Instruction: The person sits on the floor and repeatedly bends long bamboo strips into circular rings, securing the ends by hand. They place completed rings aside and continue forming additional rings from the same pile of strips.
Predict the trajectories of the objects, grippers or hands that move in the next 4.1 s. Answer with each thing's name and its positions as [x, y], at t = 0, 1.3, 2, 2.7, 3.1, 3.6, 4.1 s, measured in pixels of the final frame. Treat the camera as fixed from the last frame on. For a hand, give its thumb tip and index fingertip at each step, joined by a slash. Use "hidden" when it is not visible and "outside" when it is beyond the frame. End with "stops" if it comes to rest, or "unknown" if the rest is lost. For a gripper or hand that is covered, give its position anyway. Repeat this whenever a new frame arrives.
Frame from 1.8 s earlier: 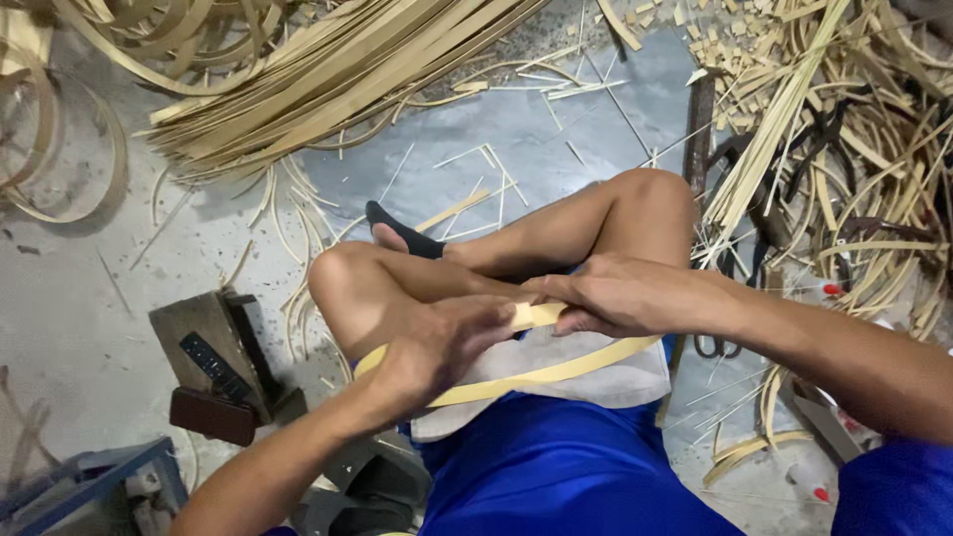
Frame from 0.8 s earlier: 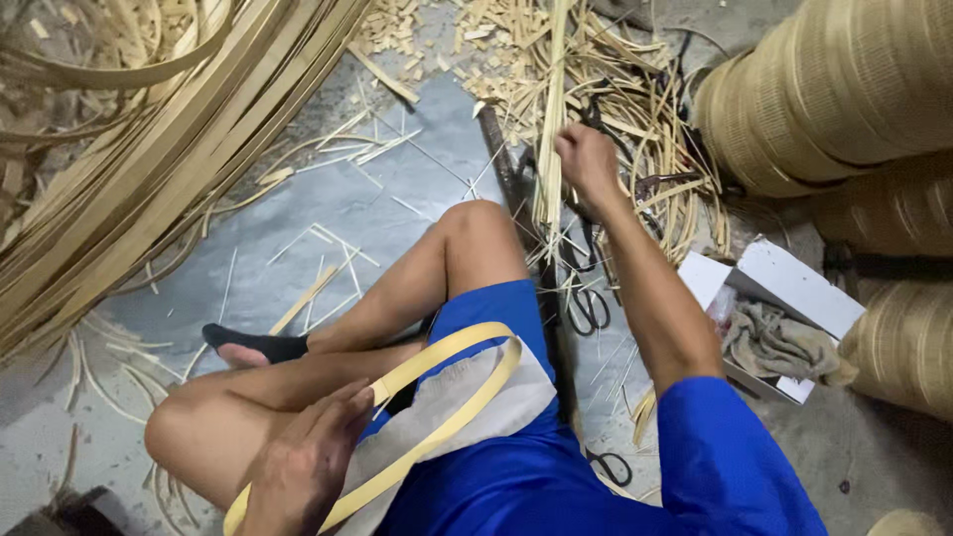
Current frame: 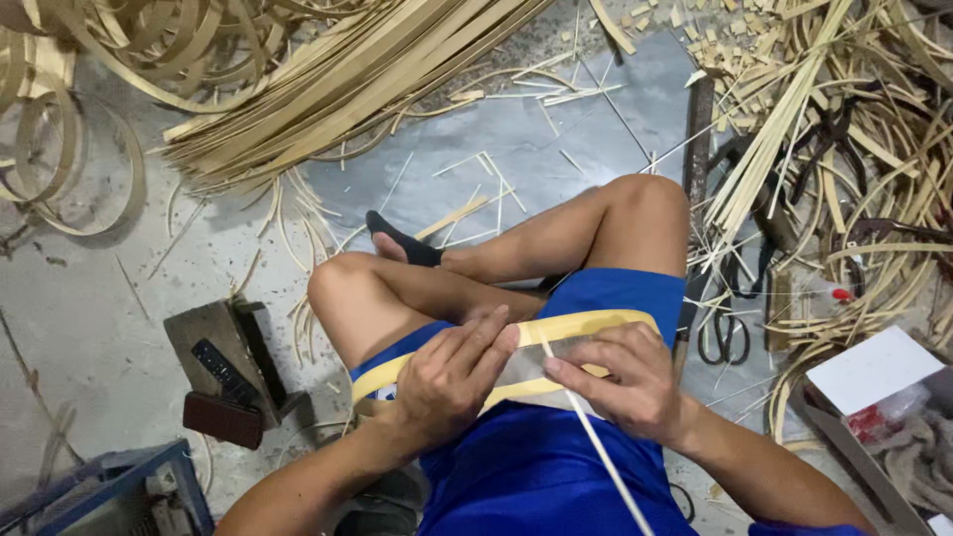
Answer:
wide bamboo strip: [506, 365] [518, 350] [513, 345] [514, 345] [494, 351] [513, 355] [504, 343]
thin bamboo binding strip: [593, 436] [559, 442] [524, 420] [506, 421] [482, 259] [470, 273] [486, 386]
left hand: [494, 364]/[509, 326] [494, 356]/[520, 320] [504, 324]/[501, 299] [501, 327]/[496, 299] [490, 334]/[499, 305] [500, 358]/[499, 331] [481, 324]/[472, 301]
right hand: [574, 384]/[554, 361] [547, 389]/[525, 368] [533, 371]/[506, 354] [528, 367]/[498, 348] [506, 295]/[486, 286] [470, 298]/[467, 290] [499, 376]/[472, 364]

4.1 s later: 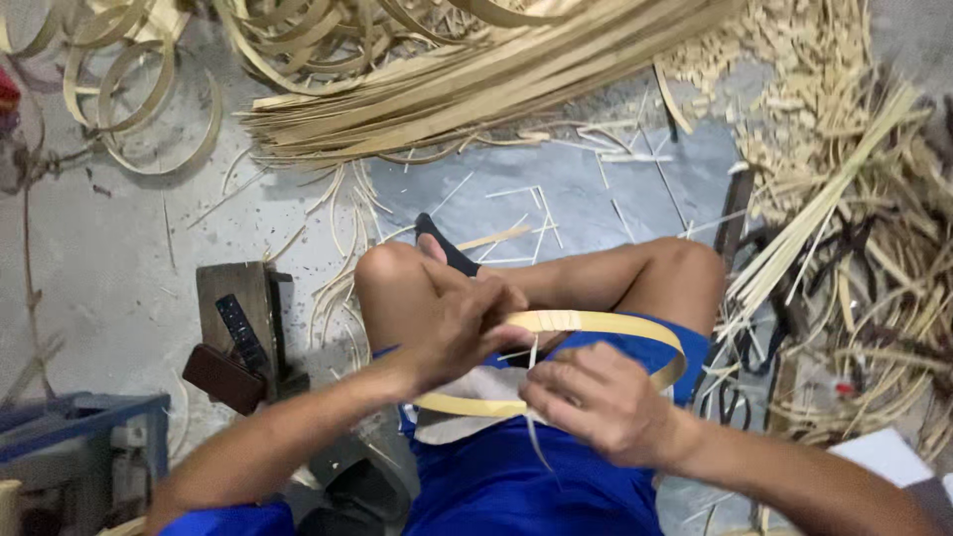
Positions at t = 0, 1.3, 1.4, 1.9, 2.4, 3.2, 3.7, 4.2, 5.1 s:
wide bamboo strip: [543, 363] [556, 198] [555, 200] [558, 195] [561, 210] [546, 247] [540, 233] [548, 213] [530, 267]
thin bamboo binding strip: [532, 395] [532, 259] [533, 261] [532, 258] [540, 264] [543, 284] [562, 251] [562, 272] [635, 344]
left hand: [527, 339]/[521, 317] [510, 246]/[519, 233] [512, 253]/[520, 238] [515, 257]/[524, 243] [523, 264]/[528, 262] [531, 286]/[540, 286] [519, 253]/[528, 239] [523, 231]/[545, 224] [472, 141]/[465, 152]
right hand: [543, 389]/[525, 370] [544, 281]/[541, 256] [545, 279]/[544, 251] [545, 278]/[546, 247] [541, 275]/[548, 231] [573, 290]/[571, 282] [600, 273]/[596, 248] [604, 292]/[591, 278] [657, 275]/[654, 226]

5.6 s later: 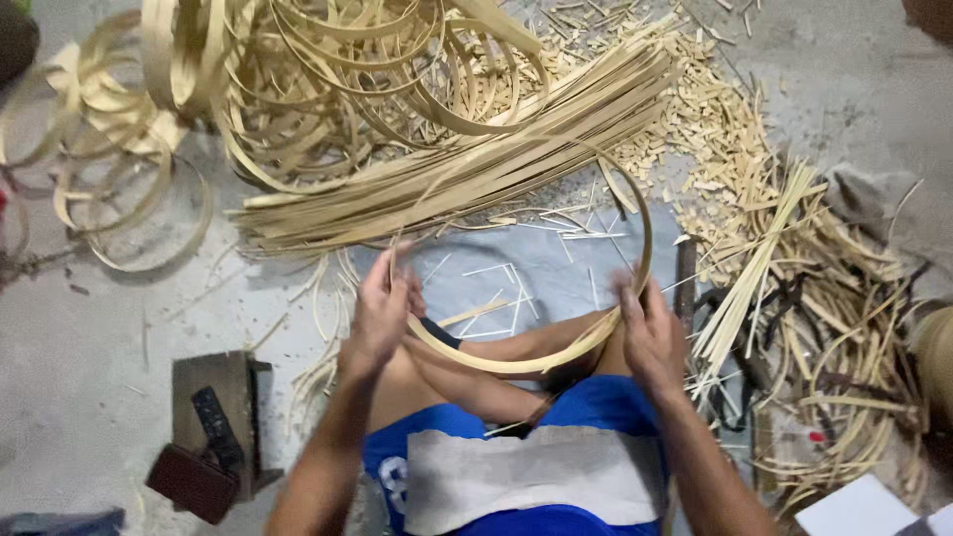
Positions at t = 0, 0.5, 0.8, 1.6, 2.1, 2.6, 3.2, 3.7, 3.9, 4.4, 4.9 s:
wide bamboo strip: [521, 253] [583, 318] [515, 275] [491, 251] [291, 180] hidden hidden hidden hidden hidden hidden
thin bamboo binding strip: [563, 379] [543, 374] [543, 374] [543, 374] [543, 374] [543, 374] hidden hidden hidden hidden hidden
wide bamboo strip: hidden hidden hidden hidden hidden hidden hidden hidden [439, 158] [429, 171] [466, 209]
left hand: [413, 268]/[410, 238] [460, 312]/[455, 270] [401, 294]/[397, 268] [392, 297]/[384, 257] [297, 200]/[292, 187] [447, 247]/[443, 219] [388, 190]/[391, 181] [468, 148]/[473, 105] [474, 150]/[470, 138] [425, 185]/[418, 181] [431, 229]/[429, 226]
right hand: [625, 278]/[644, 245] [567, 195]/[584, 185] [609, 223]/[616, 174] [605, 279]/[602, 246] [654, 289]/[652, 264] [689, 365]/[676, 355] [678, 413]/[678, 404] [657, 437]/[660, 429] [650, 434]/[651, 422] [641, 437]/[643, 428] [639, 449]/[641, 439]

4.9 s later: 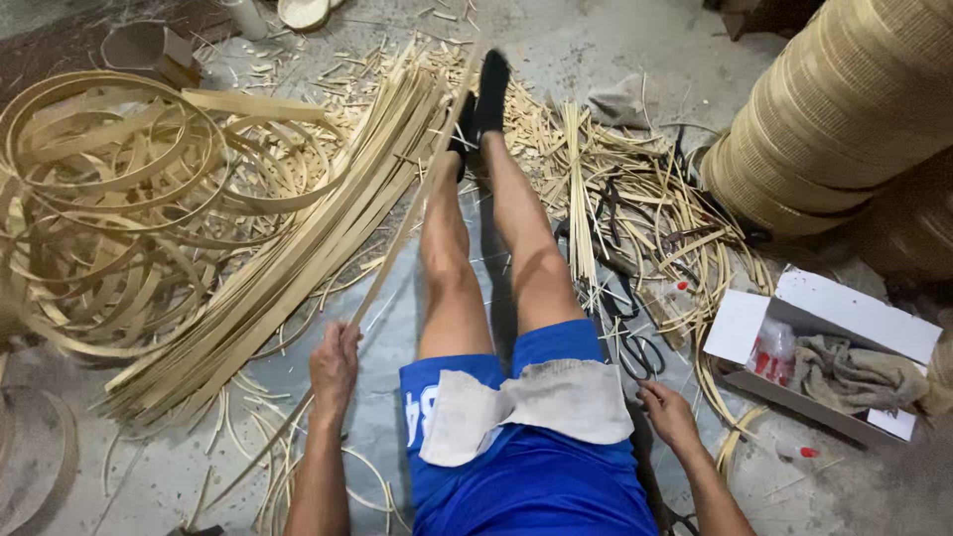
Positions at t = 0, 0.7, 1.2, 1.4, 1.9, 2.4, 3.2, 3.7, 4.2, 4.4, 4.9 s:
wide bamboo strip: [372, 290] [402, 241] [427, 276] [445, 308] [444, 355] [463, 407] [476, 400] [477, 430] [504, 429] [481, 362] [490, 362]
left hand: [353, 326]/[350, 326] [362, 326]/[360, 321] [406, 307]/[408, 296] [425, 324]/[440, 303] [420, 367]/[425, 348] [515, 493]/[512, 456] [246, 444]/[263, 423] [156, 491]/[153, 465] unknown
right hand: [640, 380]/[636, 371] [632, 340]/[632, 331] [618, 273]/[609, 268] [682, 228]/[655, 212] [763, 269]/[749, 252] [748, 300]/[739, 287] unknown

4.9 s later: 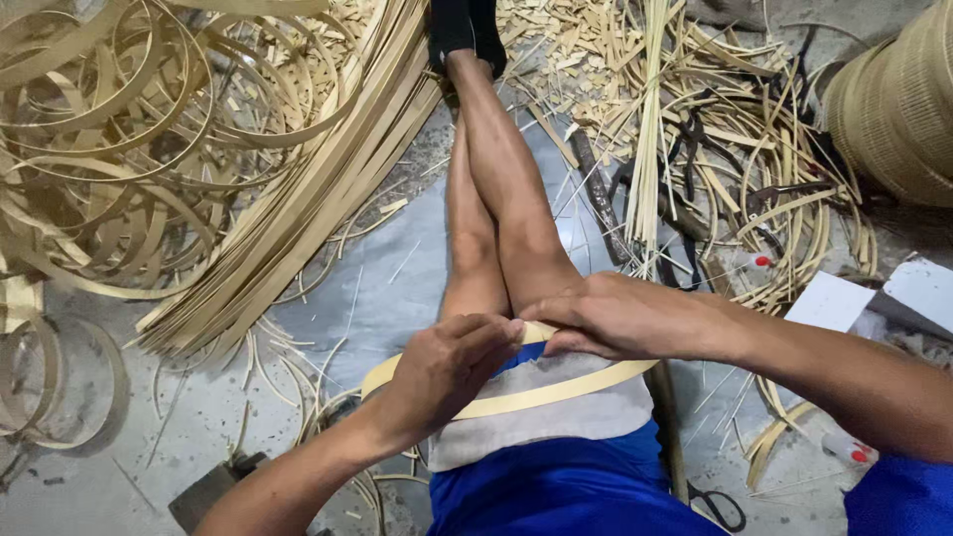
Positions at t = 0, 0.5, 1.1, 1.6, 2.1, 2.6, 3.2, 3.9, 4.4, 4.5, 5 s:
wide bamboo strip: [514, 372] [530, 350] [499, 338] [504, 337] [509, 337] [522, 313] [510, 344] [517, 347] [520, 339] [524, 335] [518, 343]
thin bamboo binding strip: hidden hidden hidden hidden [680, 188] [683, 283] [582, 436] [523, 279] [500, 300] [537, 369] [520, 223]
left hand: [511, 351]/[515, 330] [496, 341]/[501, 312] [490, 330]/[494, 309] [489, 332]/[495, 308] [488, 346]/[496, 316] [496, 329]/[518, 295] [504, 362]/[514, 324] [503, 373]/[527, 337] [498, 342]/[516, 320] [498, 347]/[520, 321] [498, 338]/[510, 305]
right hand: [556, 354]/[534, 319] [558, 327]/[537, 296] [549, 325]/[526, 283] [549, 323]/[526, 283] [690, 184]/[694, 186] [694, 227]/[700, 228] [556, 380]/[534, 368] [523, 302]/[544, 310] [557, 379]/[525, 362] [569, 410]/[545, 394] [522, 281]/[537, 284]

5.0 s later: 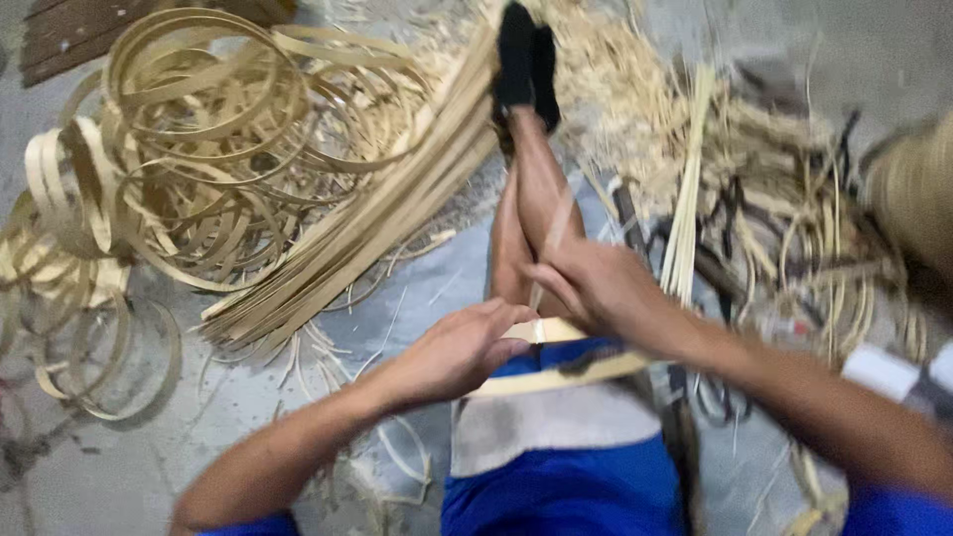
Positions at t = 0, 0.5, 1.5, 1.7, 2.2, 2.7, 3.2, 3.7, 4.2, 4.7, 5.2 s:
wide bamboo strip: [539, 357] [531, 373] [517, 361] [541, 355] [520, 361] [541, 362] [516, 336] [505, 251] [528, 269] [508, 287] [499, 285]
thin bamboo binding strip: [551, 253] [519, 363] [524, 343] [522, 409] [518, 359] [479, 266] [470, 318] [500, 309] [503, 318] [524, 356] [515, 278]
left hand: [521, 350]/[535, 323] [520, 367]/[515, 336] [511, 346]/[521, 322] [517, 345]/[523, 324] [506, 348]/[517, 326] [519, 368]/[511, 336] [442, 256]/[454, 255] [468, 295]/[478, 282] [488, 314]/[492, 309] [504, 334]/[506, 350] [506, 327]/[506, 319]
right hand: [548, 303]/[561, 309] [517, 321]/[513, 315] [536, 343]/[525, 330] [545, 396]/[520, 378] [538, 359]/[532, 347] [502, 305]/[520, 312] [491, 328]/[464, 317] [520, 328]/[518, 298] [528, 313]/[517, 300] [540, 352]/[534, 347] [554, 277]/[550, 241]

